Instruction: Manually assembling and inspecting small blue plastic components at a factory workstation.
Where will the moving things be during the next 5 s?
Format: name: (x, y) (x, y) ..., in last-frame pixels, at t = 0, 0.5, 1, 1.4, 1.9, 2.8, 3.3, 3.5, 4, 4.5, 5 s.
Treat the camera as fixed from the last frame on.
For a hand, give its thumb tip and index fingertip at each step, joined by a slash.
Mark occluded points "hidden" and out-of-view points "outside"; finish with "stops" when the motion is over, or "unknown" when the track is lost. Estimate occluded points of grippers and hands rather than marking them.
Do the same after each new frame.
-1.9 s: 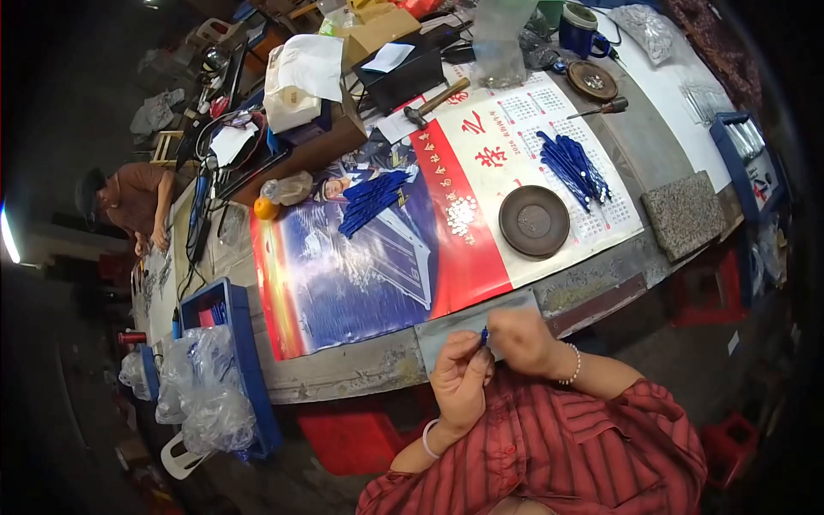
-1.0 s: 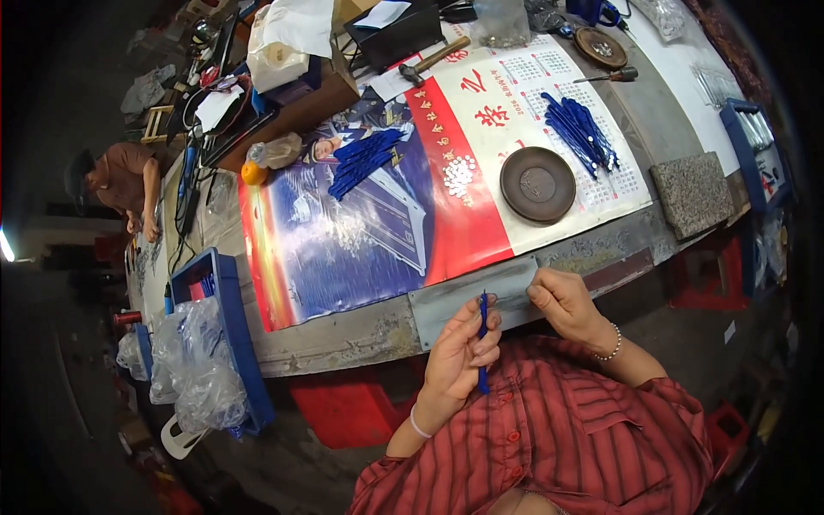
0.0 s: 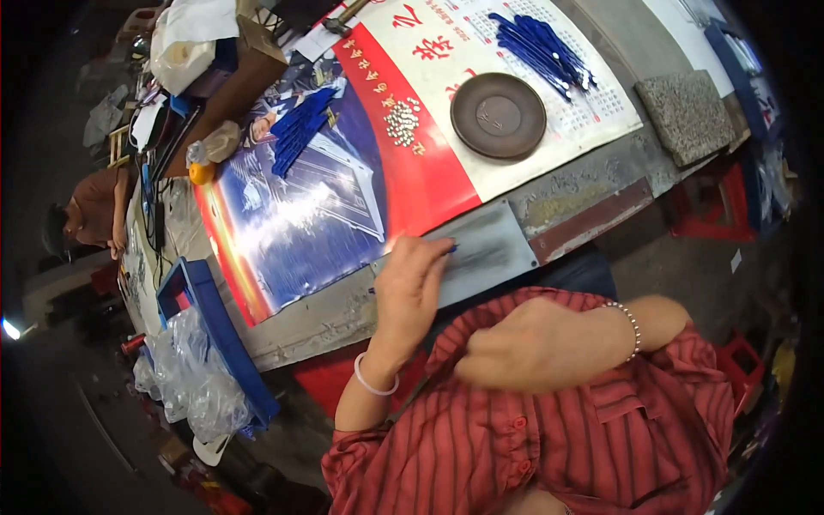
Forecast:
thin blue plastic stick: (451, 250) (359, 283) (431, 264) (430, 302) (444, 318) (473, 342) (488, 340) (482, 346) (491, 335) (481, 309) (482, 274)
left hand: (439, 261)/(446, 245) (422, 260)/(431, 246) (430, 272)/(433, 255) (424, 314)/(428, 292) (442, 327)/(443, 312) (498, 347)/(475, 332) (497, 346)/(492, 327) (508, 355)/(497, 333) (501, 345)/(503, 321) (490, 312)/(480, 301) (473, 301)/(472, 273)
right hand: (494, 379)/(484, 367) (512, 324)/(509, 306) (503, 241)/(500, 229) (480, 238)/(468, 229) (476, 321)/(463, 318) (495, 335)/(475, 323) (510, 338)/(490, 324) (509, 333)/(492, 321) (508, 342)/(491, 318) (487, 309)/(493, 291) (472, 289)/(490, 275)

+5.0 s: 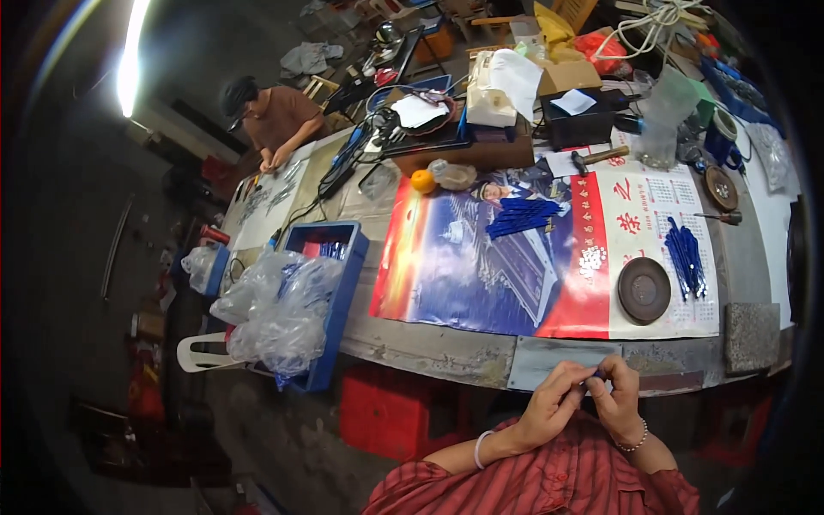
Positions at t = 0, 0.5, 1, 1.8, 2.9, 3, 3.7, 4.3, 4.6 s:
thin blue plastic stick: (596, 375) (587, 380) (583, 377) (574, 371) (540, 345) (535, 346) (547, 391) stops
left hand: (579, 391)/(592, 371) (572, 394)/(582, 381) (572, 395)/(578, 381) (573, 366)/(581, 355) (578, 357)/(593, 349) (576, 357)/(591, 350) (551, 368)/(568, 358) stops
right hand: (589, 379)/(597, 380) (607, 357)/(594, 384) (593, 362)/(592, 383) (596, 410)/(604, 412) (587, 427)/(592, 420) (587, 426)/(592, 419) (587, 387)/(589, 386) (581, 386)/(584, 385) (580, 382)/(582, 381)

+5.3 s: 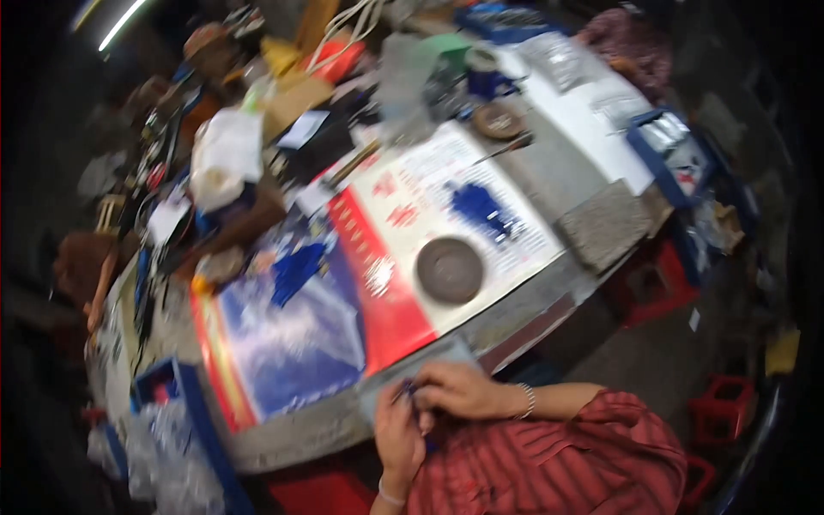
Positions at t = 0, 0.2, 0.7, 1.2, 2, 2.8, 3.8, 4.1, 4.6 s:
thin blue plastic stick: (417, 412) (405, 385) hidden hidden (420, 387) (419, 396) (420, 403) stops
left hand: (405, 398)/(405, 381) (413, 398)/(404, 378) (433, 397)/(422, 375) (431, 394)/(416, 377) (424, 402)/(412, 387) (426, 415)/(413, 400) stops
right hand: (423, 394)/(420, 385) (411, 393)/(411, 382) (424, 387)/(427, 378) (420, 376)/(424, 368) (416, 382)/(423, 380) (418, 404)/(423, 390) (426, 406)/(429, 397) (428, 394)/(432, 393) (425, 401)/(433, 398)

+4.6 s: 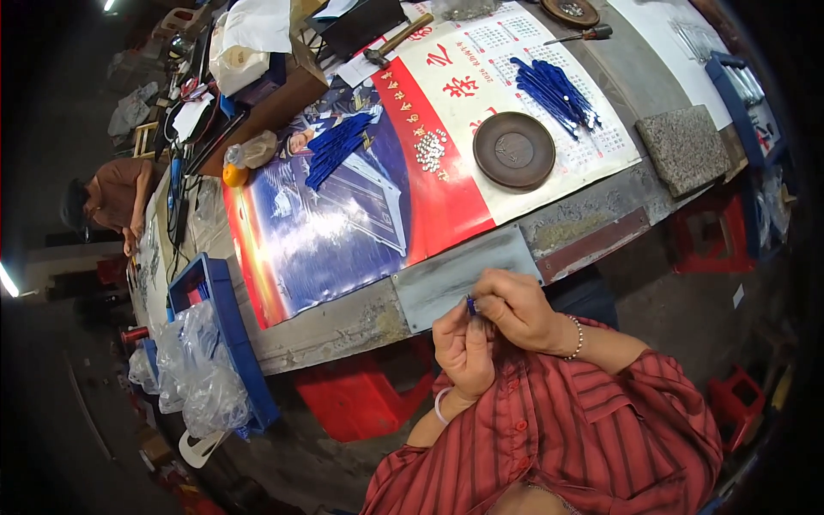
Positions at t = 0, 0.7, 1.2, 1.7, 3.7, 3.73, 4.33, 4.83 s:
thin blue plastic stick: (471, 306) (468, 308) (469, 307) (480, 332) hidden hidden hidden hidden
left hand: (475, 327)/(462, 303) (472, 329)/(461, 313) (473, 326)/(462, 310) (466, 318)/(465, 291) (354, 190)/(352, 177) (350, 181)/(348, 168) (359, 171)/(354, 166) (374, 276)/(372, 267)
right hand: (472, 303)/(481, 301) (477, 312)/(483, 301) (477, 305)/(480, 299) (491, 271)/(485, 292) (602, 106)/(601, 94) (603, 106)/(601, 94) (580, 192)/(578, 175) (531, 158)/(527, 153)

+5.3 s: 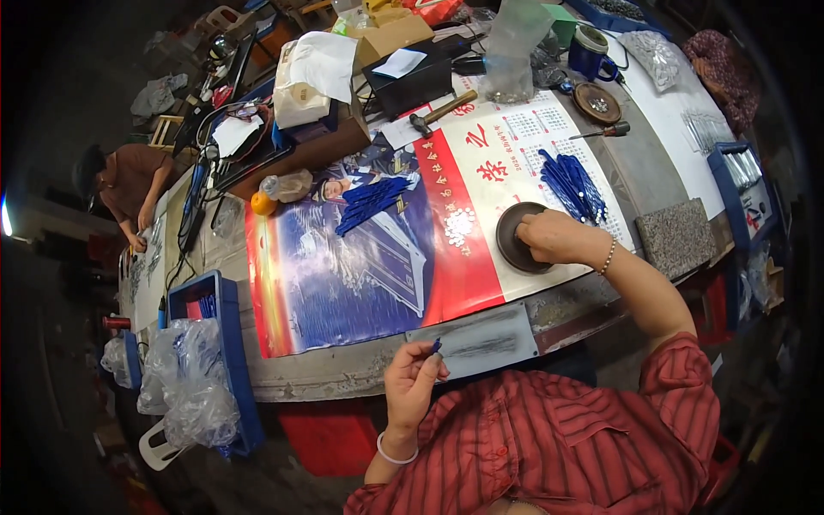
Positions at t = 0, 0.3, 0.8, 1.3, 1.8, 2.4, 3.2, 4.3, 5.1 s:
thin blue plastic stick: (435, 346) (457, 340) (484, 358) (502, 389) (498, 400) (472, 386) (443, 370) (475, 345) (467, 352)
left hand: (434, 358)/(434, 346) (454, 352)/(455, 341) (483, 363)/(481, 352) (488, 395)/(495, 387) (487, 402)/(488, 395) (479, 386)/(482, 373) (442, 376)/(442, 363) (473, 361)/(472, 335) (474, 366)/(466, 344)
right hand: (537, 244)/(536, 239) (548, 239)/(549, 234) (550, 262)/(558, 255) (515, 380)/(509, 374) (506, 394)/(502, 391) (508, 396)/(496, 386) (460, 243)/(461, 237) (486, 355)/(486, 348) (471, 355)/(473, 341)

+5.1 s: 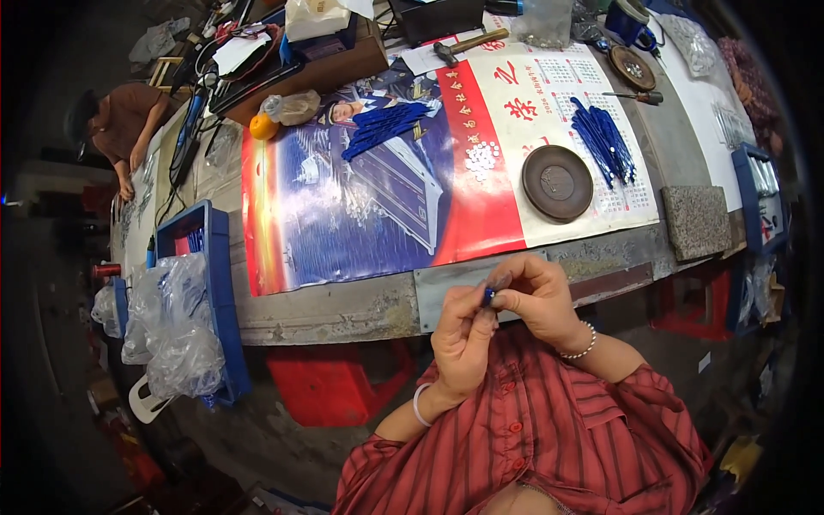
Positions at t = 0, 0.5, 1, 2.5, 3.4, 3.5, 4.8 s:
thin blue plastic stick: (488, 297) (489, 298) hidden (490, 313) (487, 329) (486, 329) (400, 296)
left hand: (492, 315)/(488, 289) (490, 319)/(485, 296) (497, 321)/(498, 298) (484, 328)/(479, 310) (481, 305)/(495, 290) (480, 305)/(495, 290) (455, 284)/(467, 272)
right hand: (492, 302)/(495, 286) (486, 307)/(500, 300) (495, 307)/(511, 298) (507, 298)/(517, 306) (568, 271)/(567, 276) (568, 271)/(567, 276) (560, 274)/(562, 276)

